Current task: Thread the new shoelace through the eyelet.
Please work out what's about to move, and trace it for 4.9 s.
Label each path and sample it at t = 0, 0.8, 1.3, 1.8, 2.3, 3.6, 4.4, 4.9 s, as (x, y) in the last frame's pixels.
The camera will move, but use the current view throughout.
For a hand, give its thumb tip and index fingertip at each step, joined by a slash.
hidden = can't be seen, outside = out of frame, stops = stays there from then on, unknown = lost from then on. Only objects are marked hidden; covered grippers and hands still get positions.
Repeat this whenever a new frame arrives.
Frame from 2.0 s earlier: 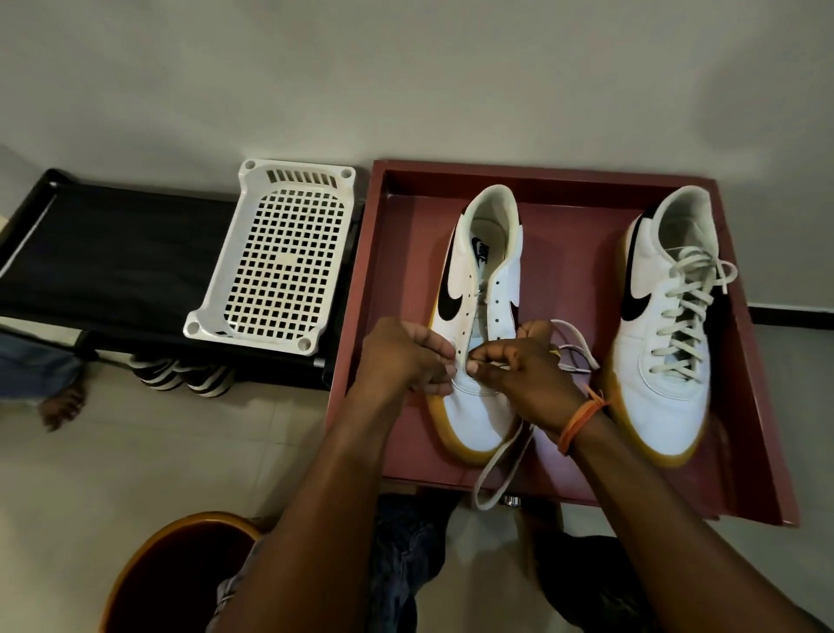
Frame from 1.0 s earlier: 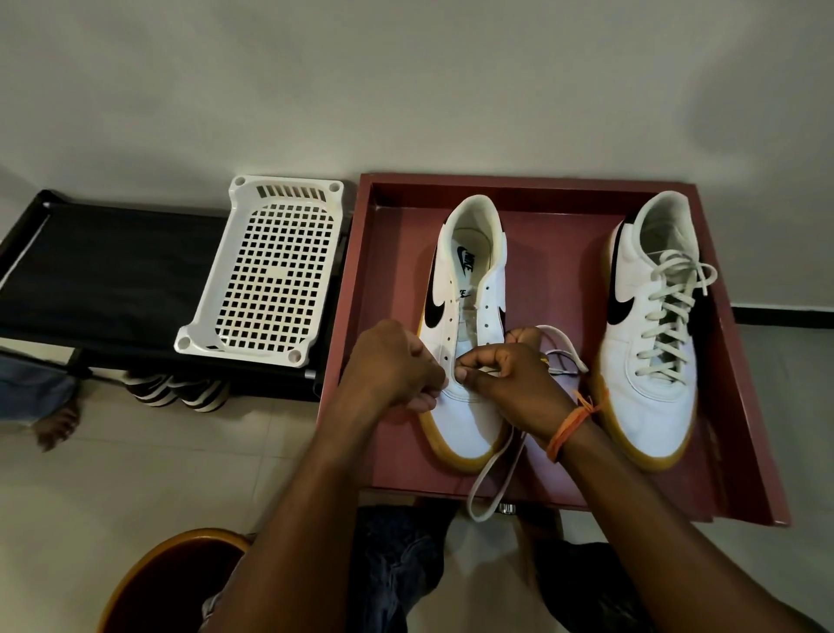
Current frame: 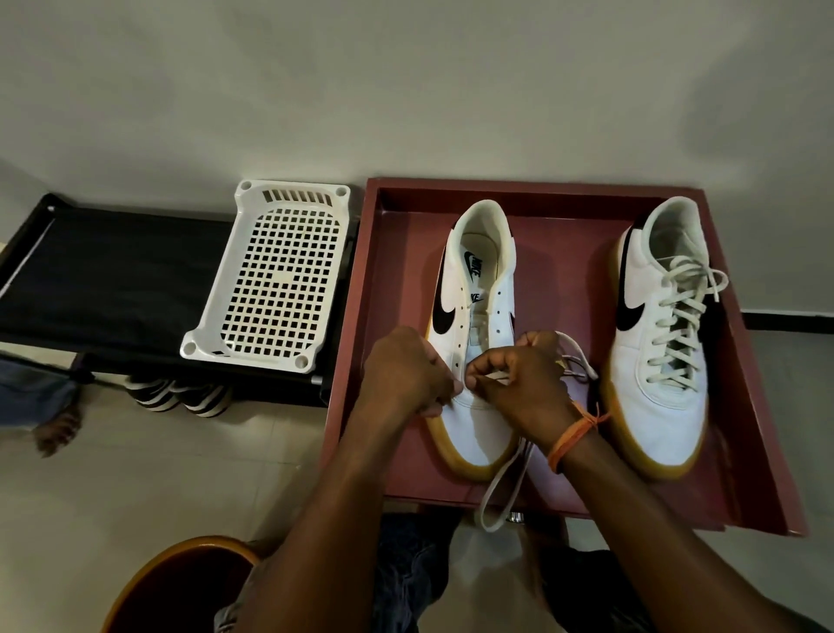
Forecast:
white shoelace: (516, 463) (536, 443) (492, 376) (414, 327) (422, 321) (418, 317) (562, 344) (533, 320)
left hand: (462, 388)/(448, 389) (410, 312)/(381, 346) (449, 367)/(446, 371) (447, 318)/(420, 359) (448, 367)/(445, 380) (411, 279)/(403, 296) (552, 316)/(542, 337) (466, 287)/(454, 278)
right hand: (463, 376)/(463, 377) (468, 376)/(466, 366) (471, 377)/(464, 343) (473, 391)/(471, 358) (470, 390)/(471, 359) (477, 384)/(468, 359) (592, 346)/(598, 366) (589, 311)/(581, 335)

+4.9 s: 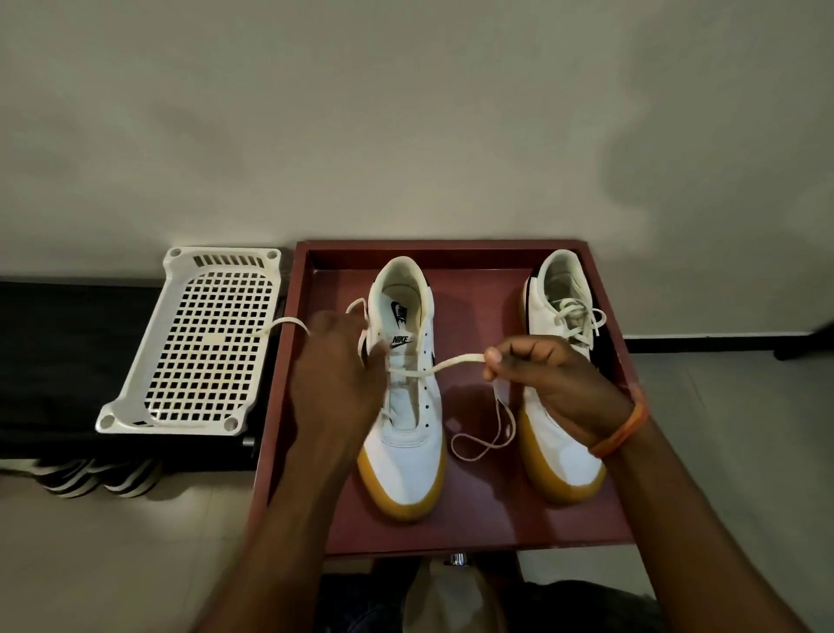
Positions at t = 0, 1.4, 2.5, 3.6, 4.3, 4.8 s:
white shoelace: (443, 365) (387, 367) (309, 365) (308, 369) (305, 373) (307, 379)
left hand: (383, 339)/(372, 332) (320, 361)/(331, 361) (429, 387)/(436, 376) (418, 416)/(420, 419) (413, 431)/(418, 426) (410, 444)/(399, 402)
right hand: (486, 354)/(483, 375) (472, 367)/(470, 384) (435, 390)/(434, 397) (443, 429)/(451, 418) (440, 436)/(449, 423) (434, 438)/(429, 445)

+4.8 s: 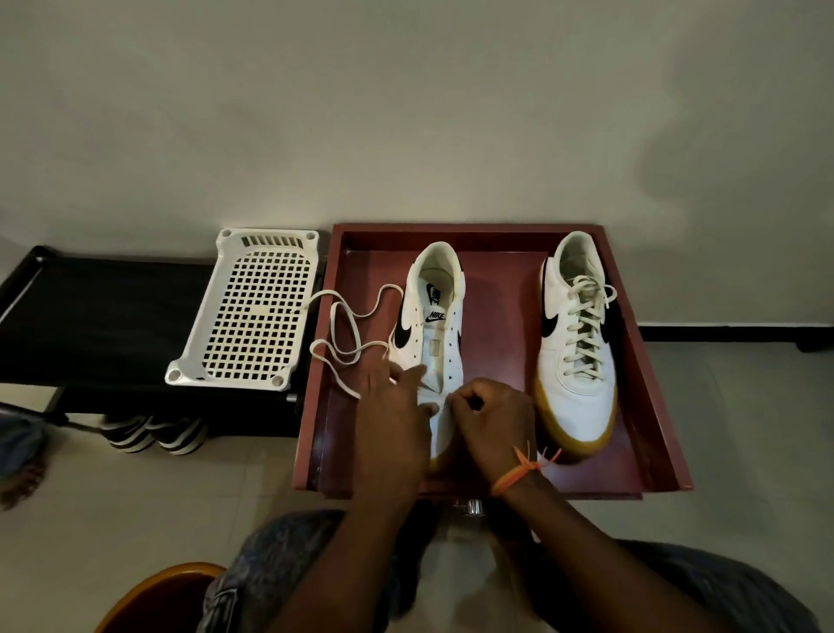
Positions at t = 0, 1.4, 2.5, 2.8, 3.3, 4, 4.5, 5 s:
white shoelace: (345, 339) (371, 379) (382, 393) (378, 395) (385, 378) (395, 377) (392, 376) (399, 383)
left hand: (433, 400)/(424, 363) (467, 448)/(467, 420) (457, 452)/(455, 458) (465, 445)/(466, 421) (463, 425)/(462, 404) (473, 490)/(475, 451) (471, 436)/(470, 429) (471, 434)/(465, 402)
right hand: (454, 394)/(450, 400) (499, 379)/(502, 355) (469, 366)/(493, 341) (467, 387)/(470, 396) (453, 392)/(460, 371) (546, 341)/(555, 286) (472, 387)/(481, 394) (465, 387)/(466, 382)

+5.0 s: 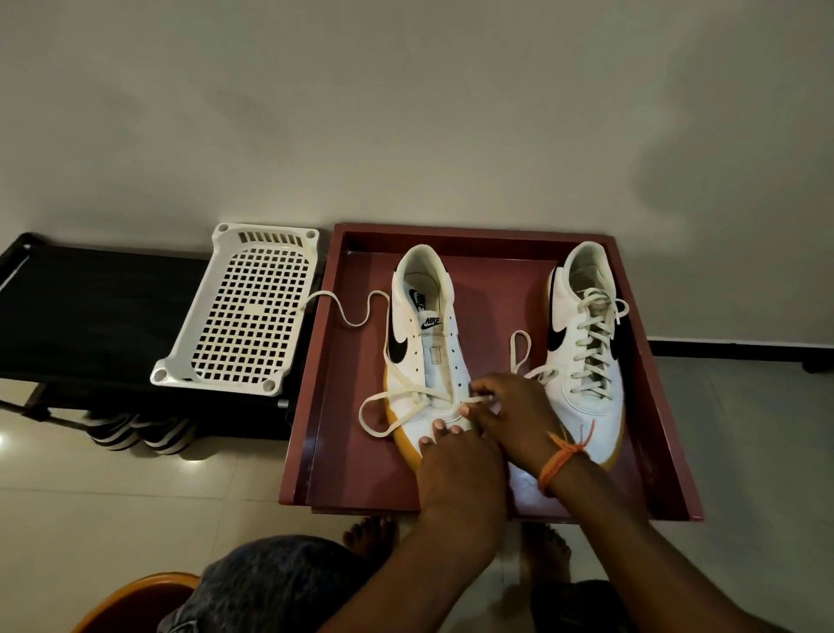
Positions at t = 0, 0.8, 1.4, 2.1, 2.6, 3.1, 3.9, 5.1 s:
white shoelace: (397, 393) (408, 406) (488, 383) (436, 404) (380, 364) (393, 360) hidden hidden
left hand: (472, 452)/(466, 417) (389, 332)/(376, 376) (435, 386)/(403, 377) (402, 374)/(388, 355) (346, 322)/(331, 306) (386, 308)/(395, 303) unknown
right hand: (466, 401)/(468, 395) (465, 397)/(464, 385) (531, 366)/(537, 374) (463, 406)/(480, 414) (461, 404)/(476, 416) (477, 384)/(484, 409) unknown

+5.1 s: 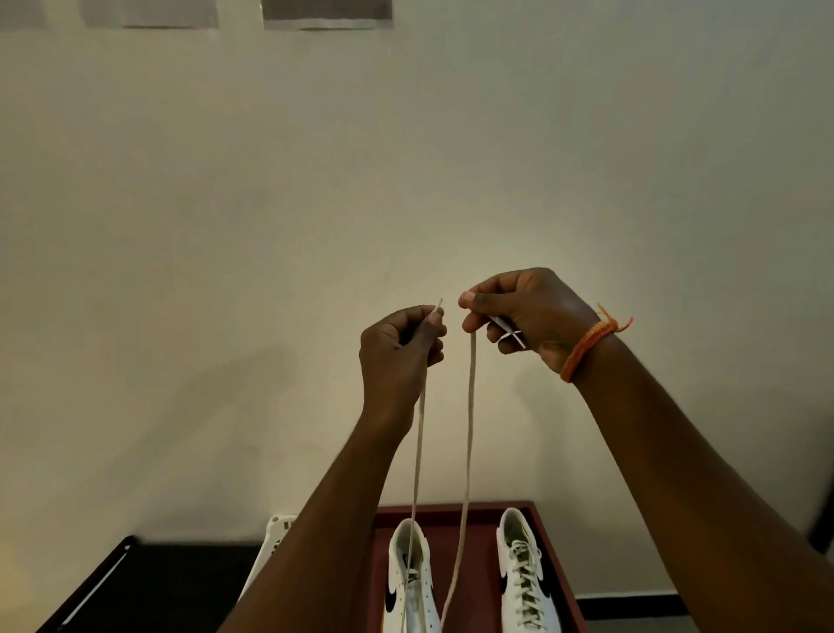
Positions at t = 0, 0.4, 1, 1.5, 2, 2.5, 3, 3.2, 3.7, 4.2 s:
white shoelace: (443, 444) (467, 584) outside outside outside outside outside outside outside outside
white sneaker with open eyelets: (412, 587) (412, 587) (412, 603) (410, 608) (412, 613) (412, 613) (417, 606) stops
left hand: (434, 316)/(440, 311) (416, 455)/(415, 466) outside (367, 628)/(363, 629) (367, 628)/(368, 631) (379, 618)/(386, 609) (399, 629)/(401, 611) (401, 628)/(401, 612) outside/(403, 624) (410, 632)/(409, 625)
right hand: (466, 294)/(463, 301) (474, 450)/(460, 445) (416, 621)/outside (421, 624)/outside (435, 623)/(439, 625) (451, 613)/(449, 627) (427, 599)/(421, 585) (427, 598)/(423, 598) (424, 622)/(422, 629) (423, 631)/(417, 627)

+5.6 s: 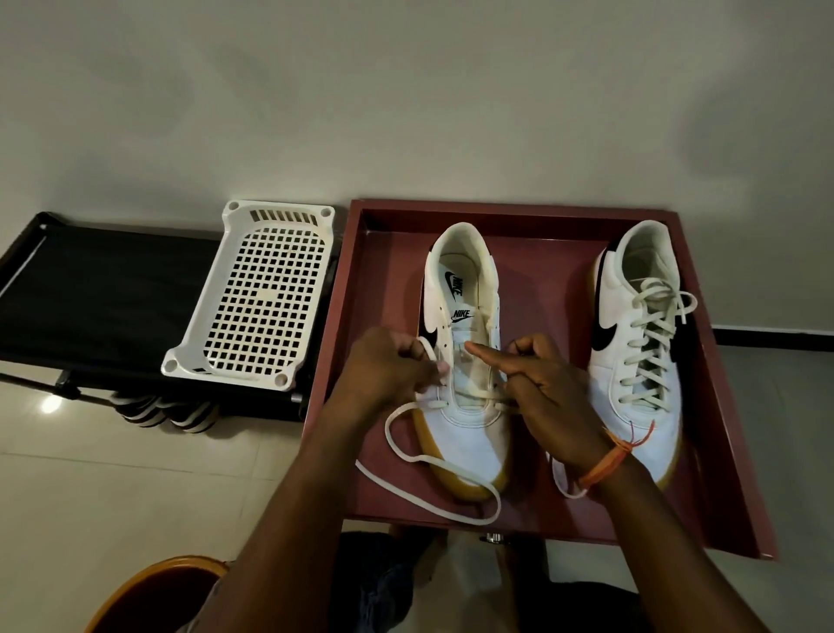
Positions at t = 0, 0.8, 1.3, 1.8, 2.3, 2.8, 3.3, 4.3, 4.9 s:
white shoelace: (430, 459) (422, 407) (417, 433) (423, 403) (418, 404) (418, 401) (414, 402) (377, 345) (512, 357)
left hand: (445, 365)/(427, 378) (414, 316)/(405, 341) (450, 368)/(422, 380) (385, 299)/(391, 313) (444, 373)/(419, 380) (414, 324)/(389, 363) (429, 350)/(406, 372) (492, 372)/(498, 340) (418, 364)/(388, 382)
right hand: (512, 366)/(472, 336) (513, 370)/(470, 351) (514, 370)/(468, 352) (516, 372)/(469, 357) (515, 373)/(469, 357) (502, 381)/(467, 367) (489, 390)/(475, 390) (510, 351)/(490, 350) (629, 319)/(609, 322)

